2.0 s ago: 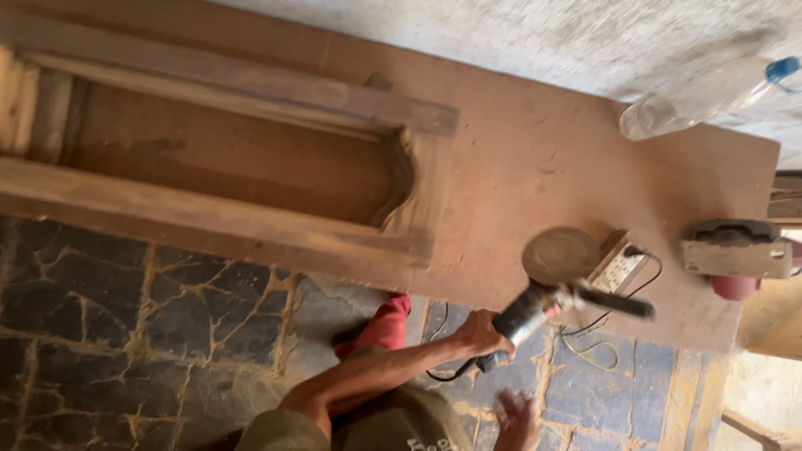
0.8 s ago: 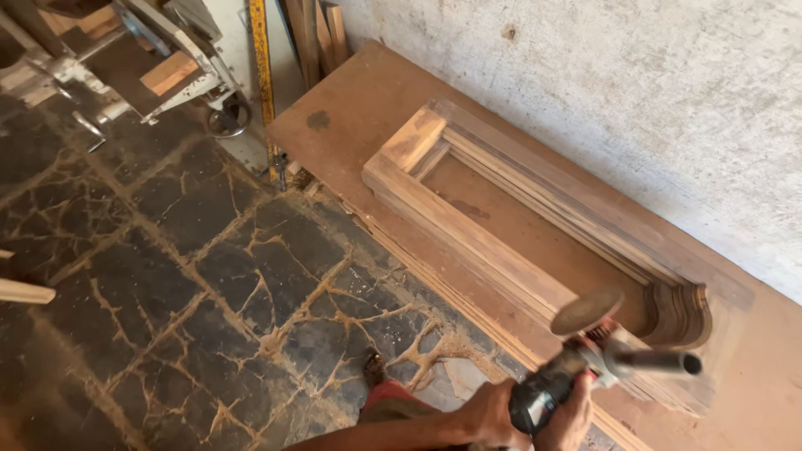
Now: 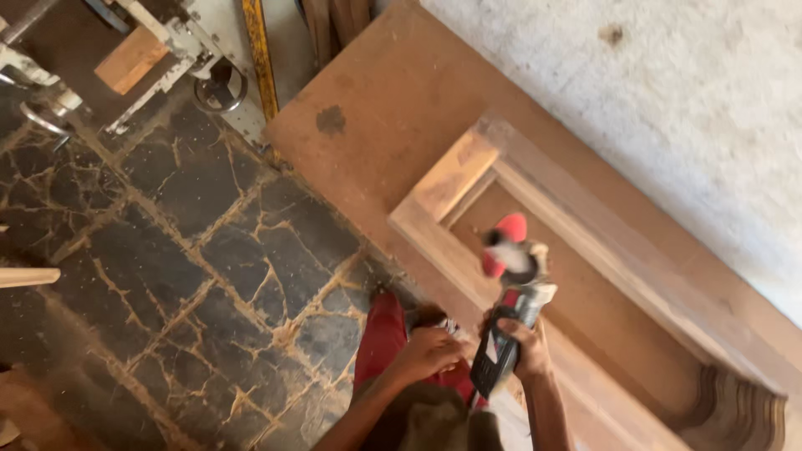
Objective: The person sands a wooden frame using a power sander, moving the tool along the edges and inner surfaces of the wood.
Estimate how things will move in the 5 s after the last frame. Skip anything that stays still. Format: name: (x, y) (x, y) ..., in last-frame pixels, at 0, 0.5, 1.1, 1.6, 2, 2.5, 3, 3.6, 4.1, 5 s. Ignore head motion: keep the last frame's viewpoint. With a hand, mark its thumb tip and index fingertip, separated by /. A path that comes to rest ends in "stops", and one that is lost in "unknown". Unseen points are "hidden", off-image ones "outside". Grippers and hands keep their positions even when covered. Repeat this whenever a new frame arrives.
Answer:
power sander with red disc: (516, 298) (435, 246) (477, 174) (460, 177) (439, 197) (410, 213) (472, 163) (469, 177) (414, 209) (422, 264)
left hand: (465, 348)/(457, 357) (391, 240)/(388, 224) (432, 161)/(454, 146) (423, 167)/(436, 155) (403, 191)/(414, 178) (377, 209)/(382, 196) (435, 148)/(449, 135) (438, 162)/(446, 149) (381, 204)/(385, 192) (388, 267)/(391, 254)
right hand: (504, 321)/(494, 308) (427, 263)/(441, 270) (479, 186)/(471, 207) (458, 188)/(452, 205) (437, 206)/(436, 218) (409, 225)/(418, 230) (475, 173)/(462, 195) (470, 187)/(468, 205) (414, 219)/(424, 224) (422, 272)/(439, 283)

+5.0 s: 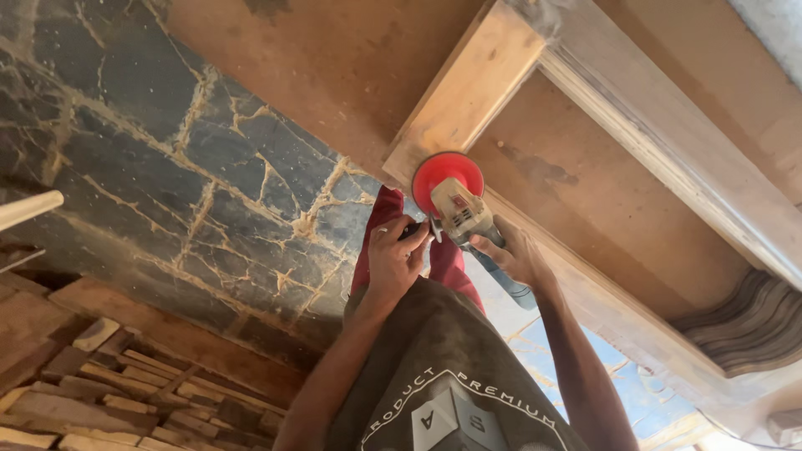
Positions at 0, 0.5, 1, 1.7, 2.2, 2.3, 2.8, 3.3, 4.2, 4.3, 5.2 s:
power sander with red disc: (466, 223) (490, 176) (500, 174) (455, 216) (467, 210) (460, 202) (533, 71) (588, 70) (533, 34) (521, 41) (589, 77)
left hand: (428, 238)/(429, 222) (447, 205)/(448, 187) (458, 201)/(459, 181) (421, 245)/(417, 228) (430, 234)/(428, 221) (428, 229)/(423, 215) (477, 77)/(491, 57) (542, 69)/(556, 47) (482, 36)/(497, 4) (460, 56)/(480, 23) (549, 65)/(566, 48)
right hand: (469, 237)/(485, 231) (498, 197)/(507, 183) (510, 193)/(513, 181) (461, 231)/(472, 216) (475, 229)/(480, 211) (470, 220)/(478, 199) (540, 90)/(530, 103) (592, 94)/(576, 120) (538, 57)/(529, 81) (529, 60)/(522, 78) (591, 96)/(563, 113)

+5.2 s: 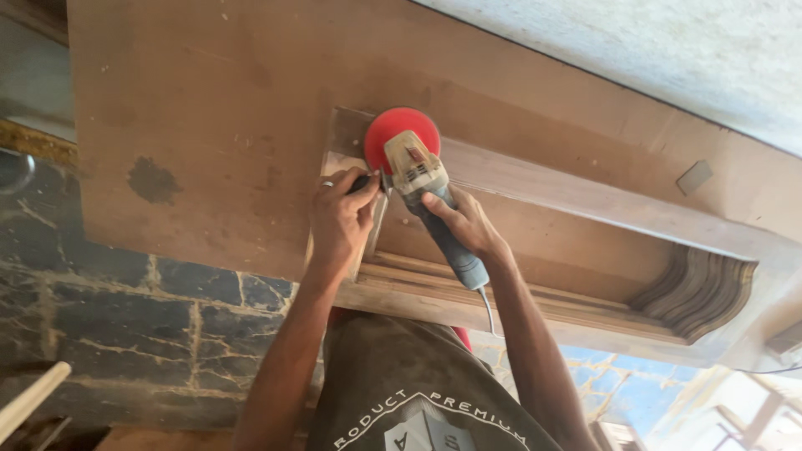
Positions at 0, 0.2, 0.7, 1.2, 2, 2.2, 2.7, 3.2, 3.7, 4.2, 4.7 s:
power sander with red disc: (419, 179) (450, 186) (531, 190) (633, 210) (664, 209) (682, 212) (741, 219) (712, 228) (743, 222) (736, 214) (730, 235)
left hand: (377, 192)/(381, 176) (411, 200)/(415, 182) (495, 203)/(502, 186) (603, 213)/(617, 196) (636, 222)/(645, 210) (664, 224)/(673, 211) (729, 227)/(737, 214) (709, 216)/(723, 210) (734, 201)/(755, 195) (727, 194)/(742, 188) (729, 221)/(742, 211)
right hand: (425, 197)/(426, 198) (457, 204)/(454, 206) (539, 208)/(524, 211) (631, 227)/(603, 228) (672, 232)/(640, 228) (693, 230)/(664, 233) (744, 236)/(707, 235) (700, 238)/(666, 236) (738, 232)/(699, 235) (743, 229)/(708, 222) (731, 248)/(699, 240)

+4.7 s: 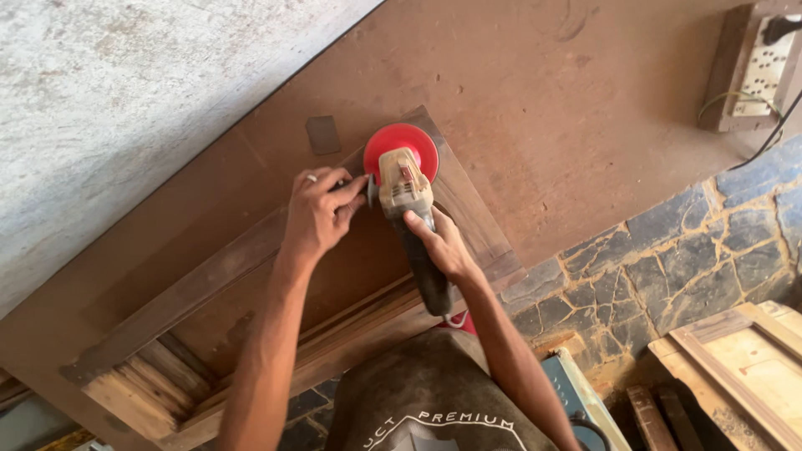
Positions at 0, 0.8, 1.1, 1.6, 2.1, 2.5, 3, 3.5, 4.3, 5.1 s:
power sander with red disc: (406, 194) (446, 190) (480, 227) (433, 186) (346, 214) (407, 190) (434, 208) (451, 209) (452, 200) (504, 255)
left hand: (365, 198)/(369, 178) (402, 193)/(409, 176) (432, 233)/(443, 214) (389, 187)/(395, 171) (305, 234)/(301, 216) (365, 209)/(368, 190) (392, 223)/(394, 205) (411, 228)/(412, 211) (408, 207)/(417, 189) (469, 255)/(480, 244)
right hand: (411, 211)/(407, 207) (453, 208)/(443, 220) (488, 245)/(476, 255) (439, 207)/(429, 215) (350, 234)/(369, 229) (417, 209)/(422, 214) (441, 225)/(442, 231) (461, 225)/(464, 234) (457, 220)/(450, 228) (508, 270)/(492, 278)

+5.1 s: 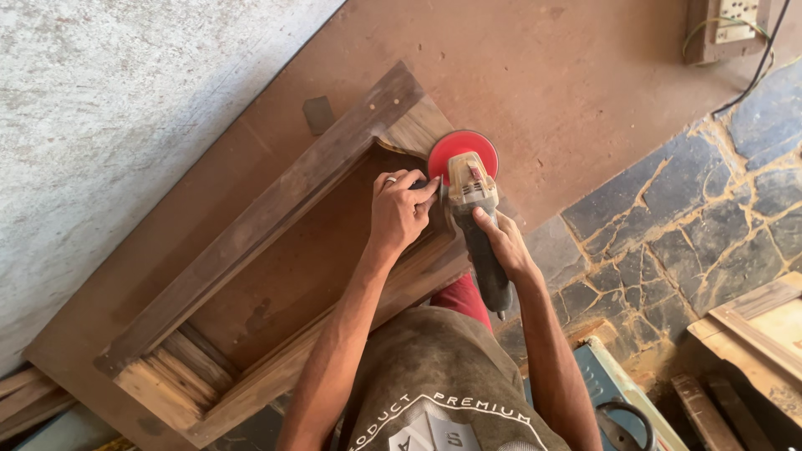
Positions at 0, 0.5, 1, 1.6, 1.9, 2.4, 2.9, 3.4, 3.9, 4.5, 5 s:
power sander with red disc: (472, 193) (495, 221) (428, 176) (411, 154) (435, 178) (472, 220) (473, 263) (503, 232) (508, 252) (456, 218) (510, 262)
left hand: (430, 196)/(439, 181) (453, 225)/(468, 210) (386, 169)/(390, 165) (373, 168)/(373, 152) (397, 194)/(399, 176) (433, 227)/(440, 213) (435, 272)/(445, 258) (467, 237)/(477, 222) (478, 256)/(486, 243) (430, 202)/(442, 190) (494, 244)/(506, 239)
right hand: (479, 208)/(472, 225) (500, 239)/(485, 245) (433, 189)/(424, 201) (418, 171)/(423, 178) (441, 197)/(442, 196) (479, 235)/(472, 241) (476, 283)/(473, 268) (505, 251)/(490, 249) (509, 272)/(501, 263) (445, 236)/(441, 228) (492, 279)/(477, 264)

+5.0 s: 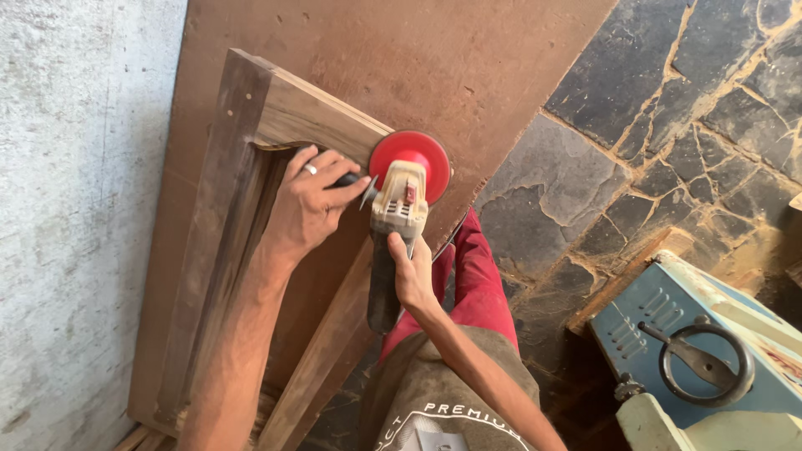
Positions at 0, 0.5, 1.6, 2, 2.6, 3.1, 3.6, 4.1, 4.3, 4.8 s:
power sander with red disc: (400, 210) (392, 245) (393, 227) (372, 242) (344, 304) (396, 230) (410, 172) (407, 159) (421, 149) (386, 214)
left hand: (354, 193)/(366, 183) (350, 253)/(354, 241) (348, 253)/(343, 236) (322, 273)/(317, 246) (326, 346)/(312, 337) (383, 282)/(366, 273) (398, 232)/(377, 224) (398, 220)/(374, 215) (407, 218)/(380, 206) (360, 269)/(342, 257)
right hand: (393, 235)/(386, 224) (395, 270)/(400, 262) (405, 249)/(415, 242) (393, 257)/(404, 269) (359, 315)/(381, 283) (420, 235)/(440, 211) (433, 171)/(473, 160) (434, 157)/(475, 128) (454, 145)/(489, 132) (416, 220)/(435, 212)

